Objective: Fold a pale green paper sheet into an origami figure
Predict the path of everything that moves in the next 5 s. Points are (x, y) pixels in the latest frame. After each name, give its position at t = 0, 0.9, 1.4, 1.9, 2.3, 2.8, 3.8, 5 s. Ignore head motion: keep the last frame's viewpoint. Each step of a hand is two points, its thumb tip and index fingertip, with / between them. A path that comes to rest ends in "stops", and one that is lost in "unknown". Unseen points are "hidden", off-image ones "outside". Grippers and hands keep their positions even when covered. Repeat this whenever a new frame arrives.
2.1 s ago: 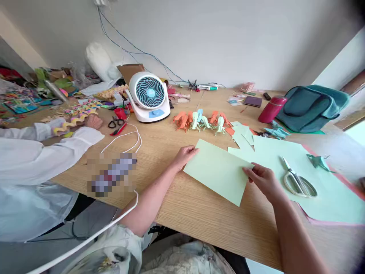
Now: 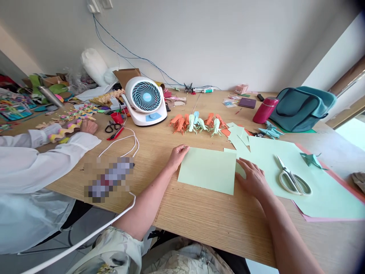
pale green rectangular paper sheet: (208, 169) (210, 170) (208, 168) (212, 167) (212, 168) (210, 177) (213, 147) (207, 163)
left hand: (191, 147)/(189, 152) (191, 147)/(190, 153) (188, 145)/(186, 153) (189, 146)/(189, 151) (191, 148)/(191, 152) (199, 160)/(198, 163) (191, 145)/(190, 146) (190, 151)/(191, 151)
right hand: (237, 170)/(235, 160) (238, 164)/(236, 153) (231, 169)/(233, 153) (235, 166)/(231, 159) (236, 166)/(232, 159) (232, 169)/(226, 162) (229, 165)/(231, 154) (227, 187)/(231, 175)

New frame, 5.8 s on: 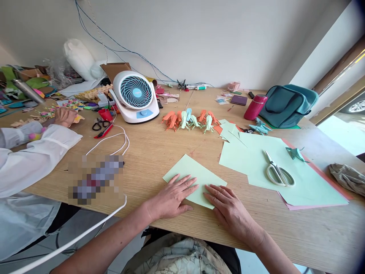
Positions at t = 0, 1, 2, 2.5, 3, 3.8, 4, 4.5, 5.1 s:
pale green rectangular paper sheet: (194, 181) (191, 184) (191, 179) (186, 176) (186, 176) (190, 174) (191, 173) (194, 173) (196, 170)
left hand: (193, 209)/(201, 187) (197, 190)/(184, 194) (206, 181)/(209, 176) (201, 185)/(202, 181) (203, 177)/(202, 173) (208, 166)/(202, 165) (209, 164)/(203, 164) (209, 163)/(202, 164) (206, 159)/(203, 161)
right hand: (215, 207)/(202, 195) (218, 198)/(216, 195) (219, 187)/(216, 187) (217, 181)/(213, 182) (218, 173)/(216, 173) (222, 166)/(223, 170) (223, 166)/(222, 161) (226, 164)/(222, 164) (230, 163)/(227, 163)

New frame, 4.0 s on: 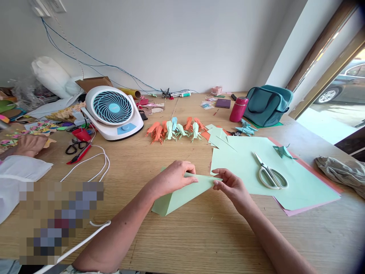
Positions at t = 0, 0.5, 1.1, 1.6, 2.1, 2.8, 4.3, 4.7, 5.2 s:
pale green rectangular paper sheet: (180, 194) (182, 194) (184, 190) (190, 187) (190, 187) (191, 188) (192, 185) stops
left hand: (198, 180)/(191, 181) (198, 180)/(191, 181) (194, 175)/(191, 178) (197, 178)/(194, 181) (197, 179)/(195, 182) (198, 180)/(195, 185) (190, 174)/(184, 178) stops
right hand: (213, 181)/(212, 173) (216, 179)/(213, 178) (220, 176)/(217, 176) (225, 175)/(223, 174) (227, 173)/(225, 173) (229, 173)/(225, 175) (231, 173)/(227, 172) stops

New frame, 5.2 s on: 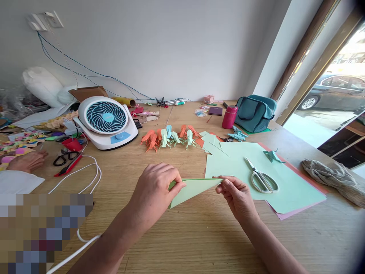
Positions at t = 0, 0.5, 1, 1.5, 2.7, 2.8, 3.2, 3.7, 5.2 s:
pale green rectangular paper sheet: (185, 191) (185, 192) (186, 193) (186, 193) (176, 204) (176, 203) (182, 202) (181, 203) (173, 203)
left hand: (181, 181)/(177, 187) (181, 182)/(178, 186) (180, 181)/(180, 180) (177, 179)/(187, 173) (178, 186)/(181, 189) (179, 186)/(182, 190) (179, 185)/(183, 187) (180, 184)/(183, 189) (200, 226)/(197, 199)
right hand: (224, 180)/(220, 178) (224, 180)/(221, 179) (225, 180)/(222, 178) (225, 180)/(222, 179) (214, 199)/(211, 199) (215, 200)/(209, 200) (216, 200)/(204, 196) (217, 204)/(200, 198) (217, 206)/(199, 197)

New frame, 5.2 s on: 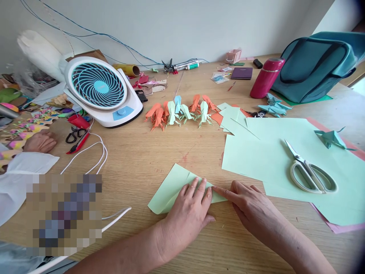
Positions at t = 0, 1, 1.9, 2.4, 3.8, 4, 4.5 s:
left hand: (212, 219)/(210, 189) (217, 234)/(216, 191) (226, 245)/(230, 193) (226, 249)/(235, 193) (231, 245)/(232, 193) stops
right hand: (235, 200)/(213, 187) (218, 228)/(215, 201) (246, 225)/(242, 206) (247, 225)/(242, 208) (244, 219)/(238, 201) (242, 220)/(234, 203) (241, 220)/(233, 207)

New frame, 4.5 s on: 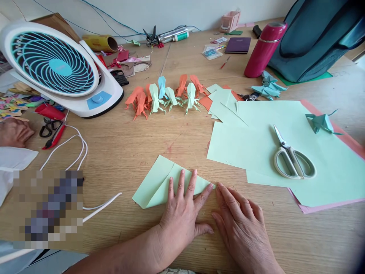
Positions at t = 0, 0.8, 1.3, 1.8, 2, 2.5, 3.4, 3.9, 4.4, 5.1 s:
pale green rectangular paper sheet: (167, 183) (167, 183) (167, 183) (167, 183) (167, 183) (166, 183) (164, 183) (160, 187) stops
right hand: (220, 208)/(214, 196) (219, 208)/(211, 191) (217, 209)/(211, 201) (213, 211)/(210, 203) (215, 211)/(210, 196) (215, 211)/(209, 197) (209, 214)/(204, 191) (178, 192)/(164, 177) (177, 199)/(163, 181) (178, 199)/(165, 178)

